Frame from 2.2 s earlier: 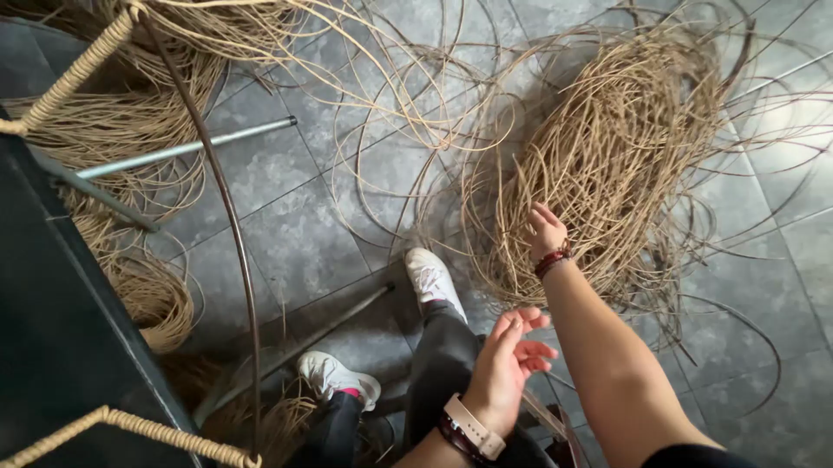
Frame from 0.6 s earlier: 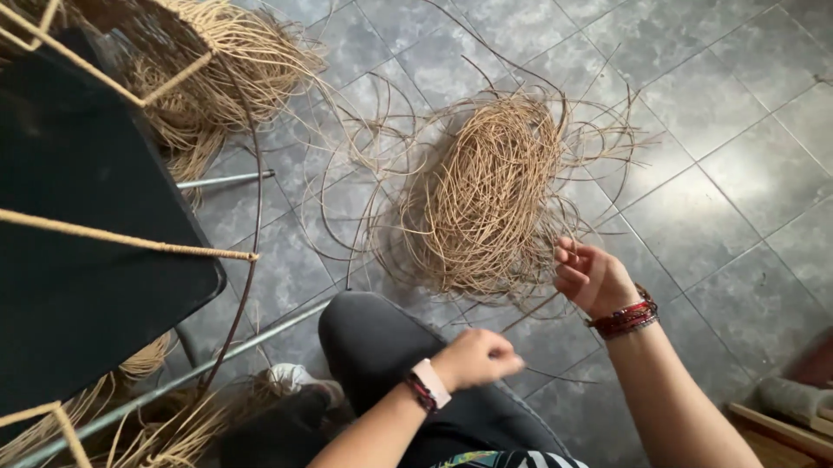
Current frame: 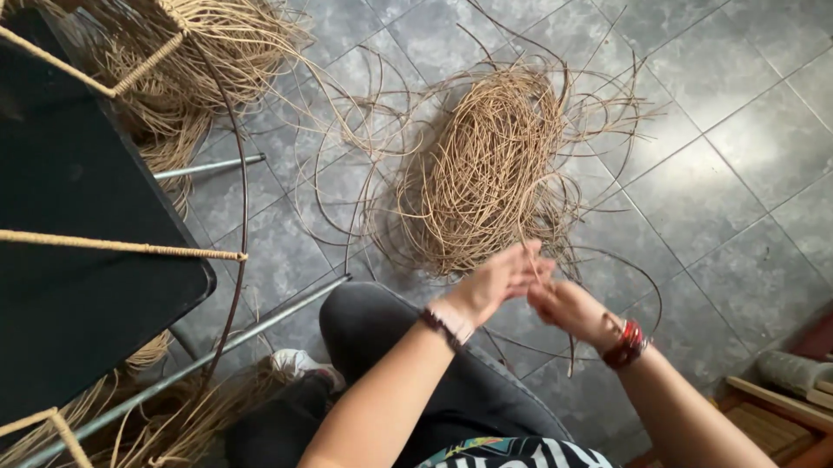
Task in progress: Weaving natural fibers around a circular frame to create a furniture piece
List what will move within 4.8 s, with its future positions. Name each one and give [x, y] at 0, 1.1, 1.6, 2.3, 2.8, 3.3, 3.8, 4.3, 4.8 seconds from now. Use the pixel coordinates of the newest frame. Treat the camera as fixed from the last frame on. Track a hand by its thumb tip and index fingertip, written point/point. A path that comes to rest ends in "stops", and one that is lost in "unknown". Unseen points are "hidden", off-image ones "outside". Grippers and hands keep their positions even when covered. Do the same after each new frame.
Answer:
tan fiber strand: [536, 273] [522, 274] [520, 295] [513, 299] [480, 301] [492, 322] [392, 333] [338, 381] [354, 379]
left hand: [528, 239]/[544, 238] [487, 223]/[518, 245] [518, 262]/[530, 284] [524, 286]/[530, 313] [428, 213]/[447, 233] [488, 323]/[471, 272] [258, 300]/[299, 296] [290, 385]/[335, 352] [359, 423]/[311, 391]
right hand: [527, 288]/[544, 318] [524, 294]/[520, 328] [533, 291]/[516, 278] [545, 246]/[513, 250] [521, 275]/[496, 286] [467, 234]/[453, 266] [450, 305]/[448, 331] [356, 382]/[381, 414] [368, 374]/[384, 374]

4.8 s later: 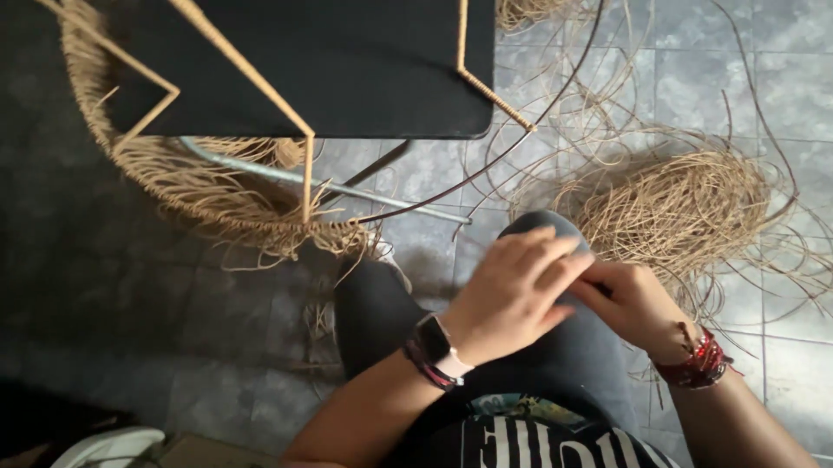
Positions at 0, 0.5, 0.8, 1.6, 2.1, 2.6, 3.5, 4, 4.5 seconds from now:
tan fiber strand: [579, 279] [519, 280] [495, 275] [481, 286] [480, 274] [448, 246] [392, 204] [452, 221] [444, 214]
left hand: [572, 312]/[588, 255] [443, 314]/[429, 246] [431, 299]/[436, 303] [489, 300]/[478, 232] [483, 291]/[474, 240] [423, 252]/[423, 260] [412, 237]/[412, 201] [463, 264]/[454, 264] [441, 194]/[430, 181]
right hand: [570, 287]/[578, 298] [590, 286]/[578, 278] [559, 283]/[556, 278] [491, 288]/[504, 288] [484, 276]/[488, 275] [502, 245]/[496, 255] [432, 190]/[438, 193] [467, 236]/[453, 233] [453, 220]/[451, 212]

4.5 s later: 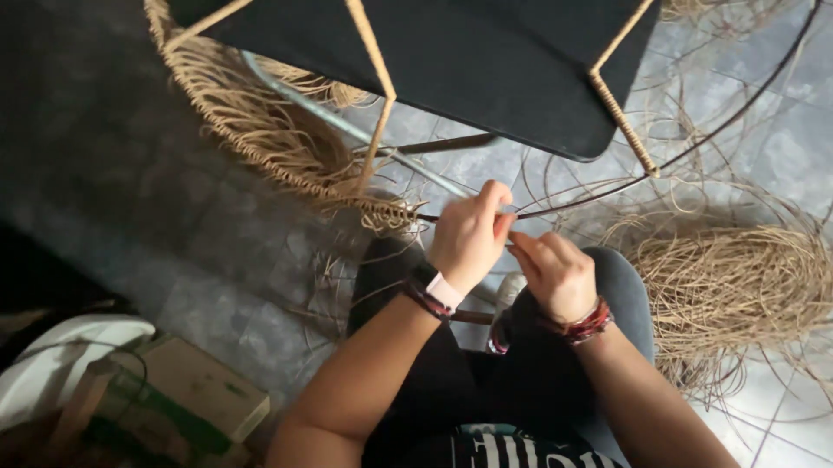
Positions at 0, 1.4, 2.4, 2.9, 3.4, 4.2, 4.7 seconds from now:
tan fiber strand: [508, 241] [495, 254] [493, 257] [485, 256] [483, 253] [476, 248] [469, 242]
left hand: [512, 216]/[506, 201] [523, 294]/[524, 301] [517, 281]/[508, 307] [505, 283]/[501, 305] [492, 338]/[488, 348] [476, 291]/[476, 274] [469, 229]/[458, 232]
right hand: [514, 248]/[515, 239] [499, 243]/[500, 242] [501, 242]/[498, 245] [496, 257]/[494, 245] [499, 252]/[494, 246] [489, 258]/[481, 253] [486, 249]/[480, 243]

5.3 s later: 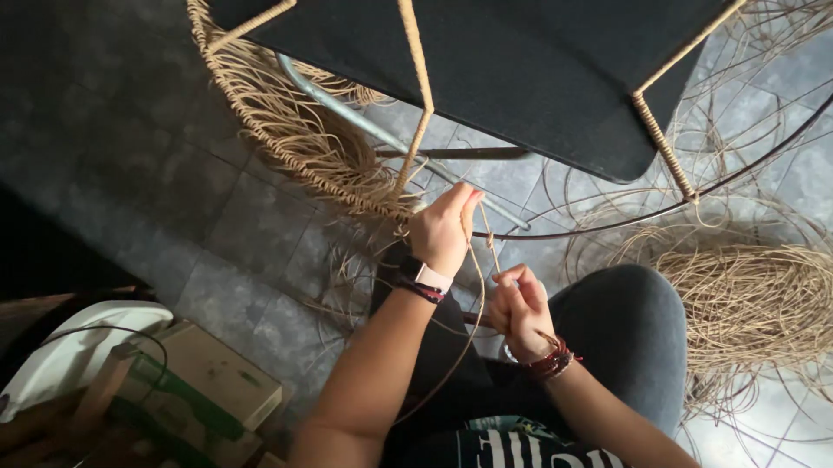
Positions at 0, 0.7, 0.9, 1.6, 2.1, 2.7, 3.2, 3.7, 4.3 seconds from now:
tan fiber strand: [491, 244] [490, 253] [486, 260] [450, 245] [453, 238] hidden hidden hidden hidden
tan fiber strand: hidden hidden hidden hidden hidden hidden hidden [730, 362] [765, 376]
left hand: [480, 194]/[475, 195] [488, 274]/[494, 283] [476, 275]/[481, 300] [443, 284]/[456, 274] [504, 304]/[519, 316] [757, 350]/[759, 347] [733, 319]/[732, 320] [760, 325]/[765, 336] [754, 378]/[761, 391]
right hand: [503, 278]/[497, 277] [483, 303]/[477, 304] [515, 275]/[518, 267] [463, 230]/[467, 228] [554, 277]/[551, 250] [715, 359]/[709, 343] [696, 287]/[695, 294] [724, 370]/[725, 399] [818, 380]/[801, 372]

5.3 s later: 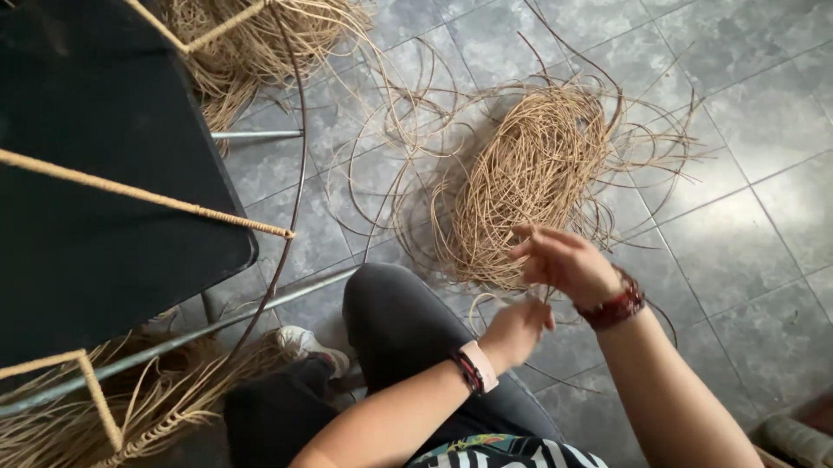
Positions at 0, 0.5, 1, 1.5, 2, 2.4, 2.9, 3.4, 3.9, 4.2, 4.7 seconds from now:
tan fiber strand: [541, 292] [544, 317] [559, 292] [584, 326] [540, 297] [534, 296] [523, 280] [513, 271] [531, 280] [535, 279] [544, 328]
left hand: [547, 306]/[550, 329] [499, 234]/[516, 260] [530, 217]/[557, 215] [551, 330]/[570, 341] [545, 305]/[560, 324] [521, 227]/[518, 219] [453, 189]/[468, 191] [451, 197]/[464, 191] [517, 246]/[537, 237] [524, 252]/[541, 250] [531, 314]/[558, 289]
right hand: [531, 238]/[515, 231] [583, 281]/[554, 277] [571, 301]/[541, 319] [588, 242]/[556, 243] [577, 232]/[542, 231] [564, 274]/[546, 295] [555, 327]/[533, 330] [553, 312]/[526, 306] [540, 317]/[512, 326] [548, 318]/[521, 334] [542, 321]/[544, 327]

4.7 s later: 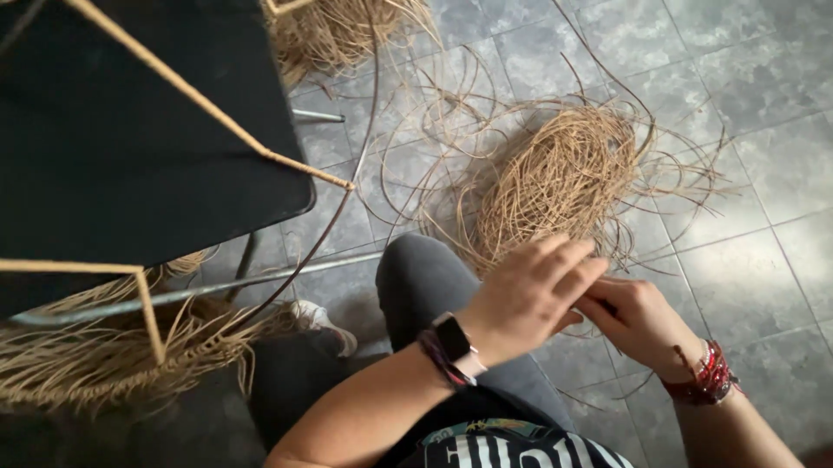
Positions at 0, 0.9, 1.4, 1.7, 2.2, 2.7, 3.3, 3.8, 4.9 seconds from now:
tan fiber strand: [579, 306] [372, 322] [335, 330] [347, 348] [337, 345] [321, 352] [267, 293] [332, 298] [304, 316]
left hand: [571, 288]/[603, 263] [280, 384]/[274, 402] [270, 394]/[264, 401] [333, 372]/[336, 367] [322, 368]/[323, 373] [291, 384]/[297, 390] [289, 323]/[289, 306] [352, 319]/[357, 326] [307, 346]/[317, 352]
right hand: [575, 303]/[574, 311] [469, 286]/[482, 288] [416, 302]/[414, 290] [370, 336]/[379, 330] [363, 330]/[368, 333] [376, 320]/[374, 323] [293, 267]/[274, 257] [339, 315]/[326, 295] [315, 319]/[315, 317]

